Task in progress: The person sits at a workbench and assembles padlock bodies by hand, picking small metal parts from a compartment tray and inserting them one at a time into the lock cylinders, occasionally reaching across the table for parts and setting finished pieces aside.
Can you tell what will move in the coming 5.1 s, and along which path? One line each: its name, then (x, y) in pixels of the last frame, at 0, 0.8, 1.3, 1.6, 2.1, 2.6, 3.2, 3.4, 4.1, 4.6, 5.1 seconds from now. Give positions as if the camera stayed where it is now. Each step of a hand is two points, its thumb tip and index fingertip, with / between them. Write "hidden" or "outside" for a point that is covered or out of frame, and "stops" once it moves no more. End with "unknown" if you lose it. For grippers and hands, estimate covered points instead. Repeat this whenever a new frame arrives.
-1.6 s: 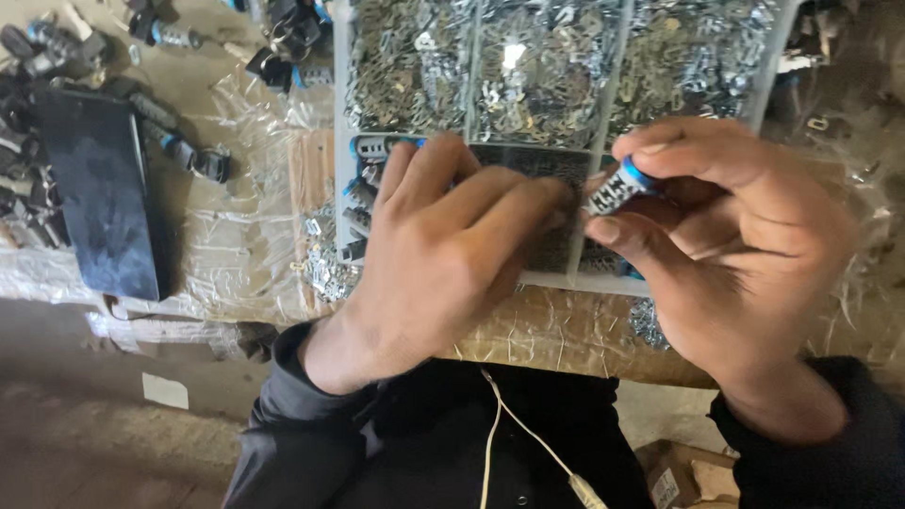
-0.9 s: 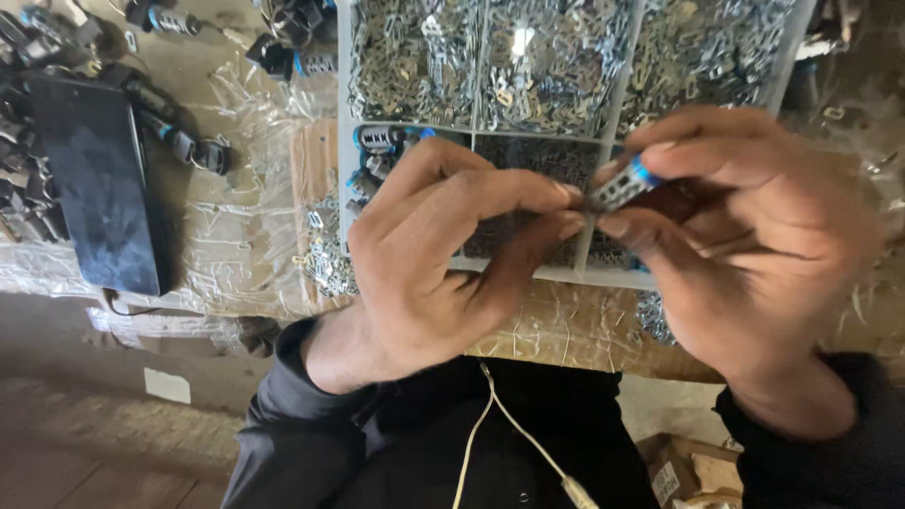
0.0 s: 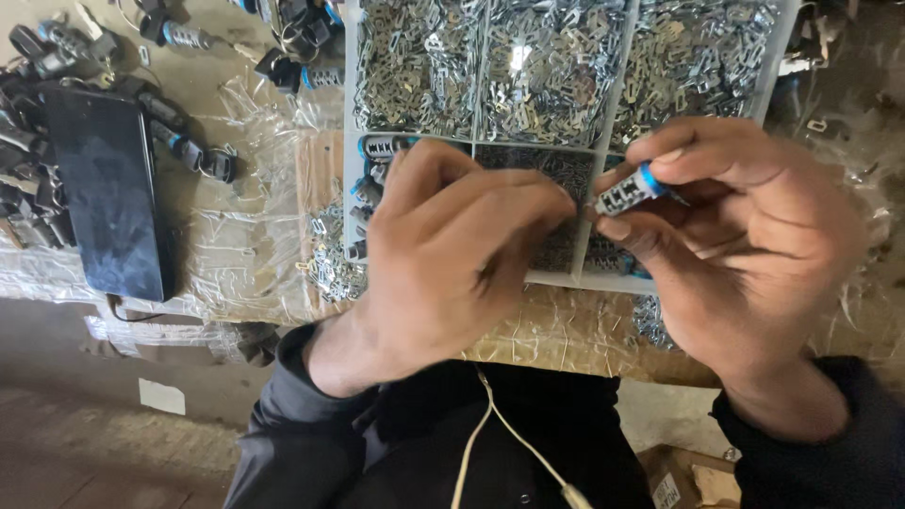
grey lock cylinder with blue cap: (628, 191) (613, 203) (858, 337) (651, 431) (681, 416) (765, 351) (586, 407) (463, 414) (503, 408) (516, 399) (502, 402)
black-headed keys on a ring: hidden hidden hidden hidden (603, 366) (686, 357) stops
left hand: (538, 213)/(554, 199) (544, 225)/(521, 208) (532, 312)/(566, 291) (865, 257)/(897, 240) (549, 381)/(579, 374) (588, 362)/(634, 339) (426, 369)/(448, 348) (397, 343)/(395, 293) (412, 352)/(408, 302) (398, 365)/(398, 350) (490, 405)/(488, 395)
right hand: (617, 209)/(657, 158) (604, 210)/(630, 163) (815, 380)/outside (641, 457)/(681, 427) (661, 439)/(708, 411) (729, 371)/(810, 360) (572, 433)/(599, 394) (469, 434)/(466, 389) (499, 437)/(515, 356) (512, 423)/(524, 375) (505, 424)/(508, 383)

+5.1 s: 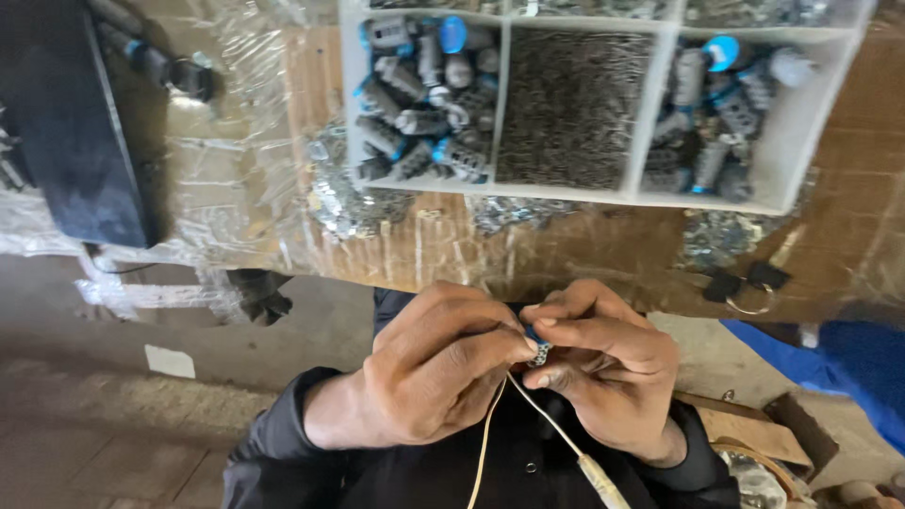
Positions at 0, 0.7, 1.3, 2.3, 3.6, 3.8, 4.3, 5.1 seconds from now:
grey lock cylinder with blue cap: (537, 346) (541, 358) (601, 356) (554, 390) (685, 389) (681, 405) (670, 388) (606, 359)
left hand: (532, 348)/(536, 335) (419, 308)/(425, 270) (547, 354)/(554, 346) (534, 390)/(569, 352) (593, 328)/(610, 299) (611, 320)/(629, 279) (600, 320)/(649, 280) (535, 394)/(550, 362)
right hand: (542, 370)/(544, 326) (542, 378)/(542, 330) (593, 379)/(608, 329) (560, 406)/(558, 374) (670, 411)/(694, 381) (672, 426)/(700, 388) (657, 416)/(688, 385) (555, 381)/(548, 346)

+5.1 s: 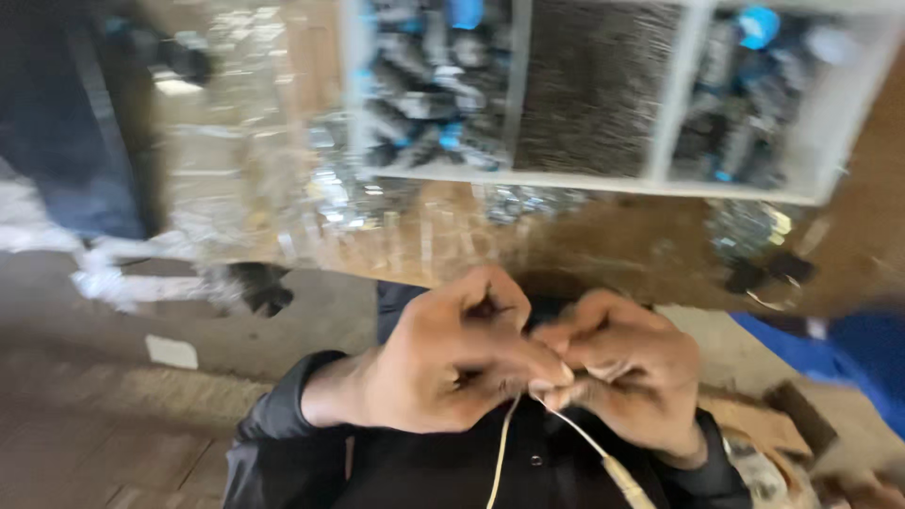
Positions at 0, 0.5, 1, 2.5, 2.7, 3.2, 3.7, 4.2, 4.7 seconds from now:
grey lock cylinder with blue cap: (617, 351) (578, 334) (569, 324) (546, 360) (578, 344) (639, 362) (577, 330) (722, 383) (616, 327)
black-headed keys on a ring: (771, 277) (771, 277) (771, 277) (771, 277) (771, 277) (771, 277) (771, 277) (771, 277) (528, 313)
left hand: (546, 388)/(563, 356) (437, 306)/(455, 280) (526, 363)/(547, 347) (511, 390)/(526, 373) (536, 339)/(541, 303) (525, 307)/(552, 261) (552, 357)/(568, 346) (665, 367)/(706, 325) (544, 347)/(529, 316)
right hand: (564, 373)/(557, 338) (581, 353)/(587, 297) (565, 351)/(572, 308) (549, 384)/(546, 338) (576, 370)/(583, 321) (627, 382)/(654, 333) (576, 360)/(585, 309) (743, 405)/(744, 352) (646, 338)/(638, 314)

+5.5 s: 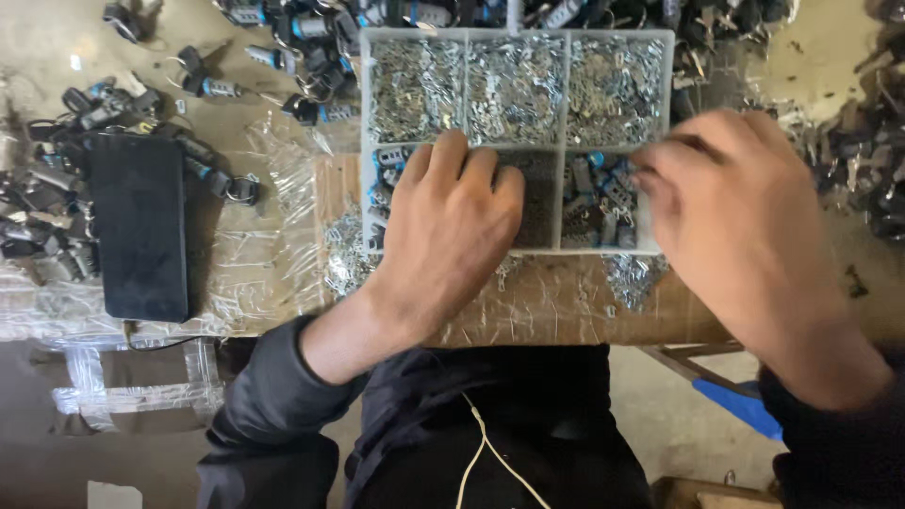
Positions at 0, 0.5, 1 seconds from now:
grey lock cylinder with blue cap: hidden (577, 155) (573, 194)
left hand: (491, 199)/(497, 190) (517, 214)/(515, 199) (535, 201)/(531, 172)
right hand: (655, 178)/(654, 166) (584, 172)/(584, 137) (574, 220)/(583, 172)

